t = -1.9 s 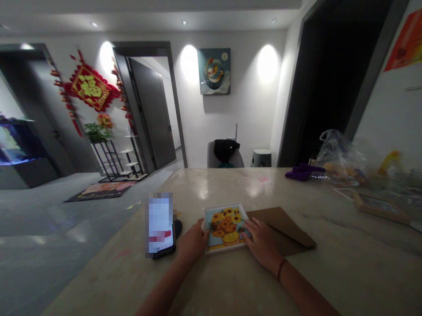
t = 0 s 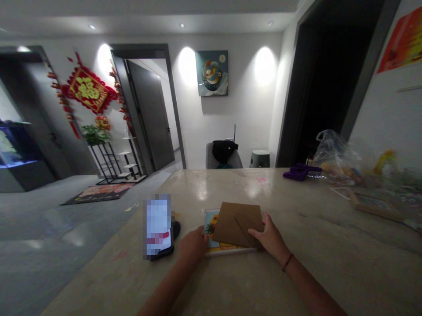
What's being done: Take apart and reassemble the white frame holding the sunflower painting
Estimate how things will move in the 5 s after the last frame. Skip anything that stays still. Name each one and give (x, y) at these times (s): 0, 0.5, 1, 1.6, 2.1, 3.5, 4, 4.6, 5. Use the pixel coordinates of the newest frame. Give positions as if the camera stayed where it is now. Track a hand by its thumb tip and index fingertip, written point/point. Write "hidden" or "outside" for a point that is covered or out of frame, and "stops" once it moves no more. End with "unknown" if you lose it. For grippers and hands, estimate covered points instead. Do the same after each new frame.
white picture frame: (228, 233) (228, 233) (228, 233) (228, 233) (228, 233) (228, 233) (228, 233) (233, 229) (234, 226)
brown backing board with stand: (239, 225) (235, 229) (245, 230) (247, 227) (239, 228) (231, 230) (231, 231) (233, 227) (234, 225)
left hand: (205, 236)/(205, 231) (208, 236)/(208, 233) (207, 235)/(208, 231) (207, 236)/(209, 229) (208, 235)/(209, 234) (214, 234)/(209, 233) (223, 241)/(211, 232) (220, 253)/(215, 229) (216, 248)/(214, 241)
right hand: (251, 227)/(262, 211) (251, 225)/(251, 216) (259, 224)/(257, 213) (263, 220)/(260, 221) (255, 222)/(259, 230) (240, 237)/(243, 220) (239, 240)/(242, 221) (243, 238)/(247, 224) (251, 246)/(250, 237)

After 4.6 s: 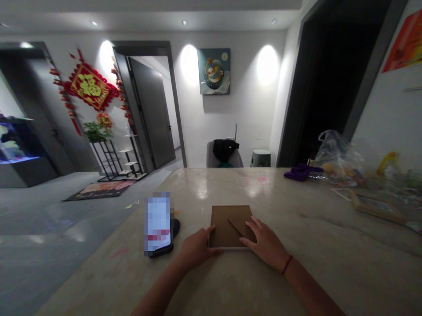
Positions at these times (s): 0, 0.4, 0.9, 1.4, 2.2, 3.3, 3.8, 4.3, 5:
white picture frame: (232, 228) (233, 225) (232, 215) (233, 215) (227, 214) (228, 216) (229, 214) (230, 215) (232, 217)
brown backing board with stand: (232, 226) (233, 224) (232, 213) (233, 213) (227, 212) hidden hidden hidden hidden
left hand: (219, 252)/(214, 227) (215, 246)/(213, 240) (214, 232)/(215, 232) (204, 234)/(202, 208) (209, 233)/(205, 231) (217, 229)/(206, 217) (217, 231)/(208, 217) (203, 213)/(210, 245) (211, 232)/(207, 234)
right hand: (242, 237)/(246, 223) (250, 245)/(249, 236) (252, 228)/(248, 213) (275, 229)/(270, 203) (245, 226)/(248, 227) (240, 241)/(235, 227) (246, 228)/(247, 218) (261, 211)/(263, 237) (252, 221)/(255, 218)

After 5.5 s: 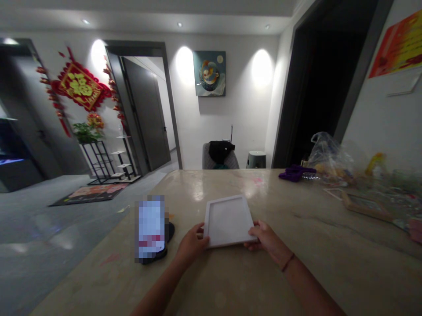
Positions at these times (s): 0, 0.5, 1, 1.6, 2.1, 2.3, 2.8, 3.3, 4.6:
white picture frame: (229, 221) (228, 219) (229, 218) (227, 216) (212, 209) (214, 216) (226, 213) (230, 229) (232, 234)
brown backing board with stand: hidden hidden hidden hidden (219, 211) (216, 213) (227, 212) (231, 227) (230, 226)
left hand: (207, 238)/(206, 224) (206, 238)/(202, 213) (217, 245)/(228, 229) (220, 240)/(225, 227) (219, 228)/(217, 229) (214, 224)/(214, 224) (195, 213)/(206, 214) (216, 235)/(212, 231) (215, 249)/(215, 225)
right hand: (248, 231)/(249, 224) (250, 235)/(250, 230) (247, 236)/(248, 229) (247, 218)/(239, 224) (240, 234)/(236, 228) (237, 228)/(236, 226) (248, 223)/(248, 211) (251, 224)/(247, 215) (242, 228)/(245, 217)

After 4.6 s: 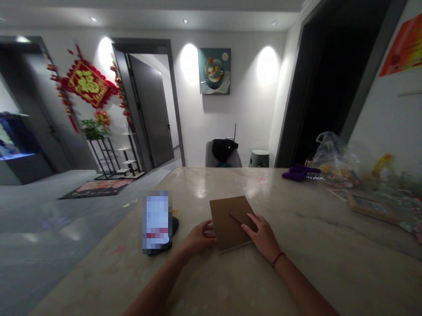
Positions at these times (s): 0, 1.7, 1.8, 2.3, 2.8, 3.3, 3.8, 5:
brown backing board with stand: (233, 222) (224, 218) (227, 216) (268, 210) (272, 219) stops
sunflower painting: hidden hidden hidden (234, 226) (225, 222) stops
left hand: (218, 244)/(218, 221) (204, 216)/(208, 218) (205, 215)/(210, 220) (214, 234)/(214, 222) (204, 232)/(207, 222) (203, 232)/(206, 221) (211, 232)/(206, 219) (213, 232)/(208, 220)
right hand: (244, 225)/(247, 214) (247, 217)/(244, 217) (250, 215)/(247, 215) (294, 211)/(289, 208) (297, 220)/(290, 218) (256, 219)/(256, 218) (237, 231)/(244, 218) (232, 233)/(239, 222)

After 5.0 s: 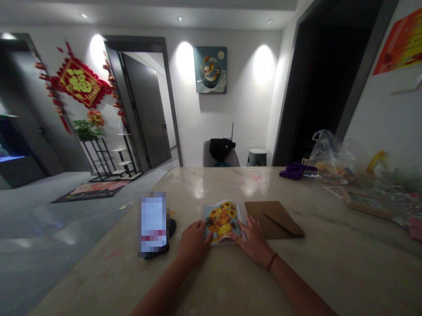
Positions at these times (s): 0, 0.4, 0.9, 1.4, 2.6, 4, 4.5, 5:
sunflower painting: (223, 220) (223, 220) (225, 219) (225, 207) (220, 206) (224, 204) (229, 218) (224, 223)
left hand: (211, 233)/(206, 221) (212, 233)/(207, 222) (212, 234)/(206, 222) (211, 219)/(211, 221) (211, 219)/(211, 225) (211, 218)/(210, 215) (207, 223)/(207, 221) (203, 229)/(202, 220)
right hand: (231, 234)/(238, 222) (231, 235)/(239, 219) (246, 218)/(241, 222) (247, 215)/(244, 214) (236, 229)/(230, 222) (249, 219)/(251, 216) (248, 219)/(246, 211) (241, 226)/(238, 223)

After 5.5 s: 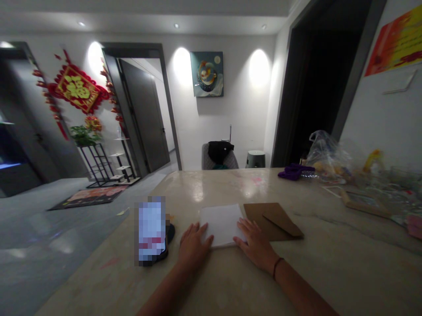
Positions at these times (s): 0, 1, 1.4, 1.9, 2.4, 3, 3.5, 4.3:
brown backing board with stand: (272, 221) (252, 216) (237, 228) (241, 223) (230, 226) (225, 224) (222, 224) (221, 225)
left hand: (210, 236)/(205, 225) (201, 233)/(199, 224) (202, 233)/(200, 223) (201, 235)/(202, 225) (207, 235)/(206, 226) (210, 235)/(205, 227) (215, 238)/(211, 226) (216, 237)/(212, 227)
right hand: (235, 236)/(236, 223) (261, 218)/(259, 214) (252, 222)/(255, 218) (256, 219)/(259, 211) (245, 223)/(249, 215) (240, 228)/(243, 216) (237, 232)/(240, 219) (234, 234)/(238, 220)

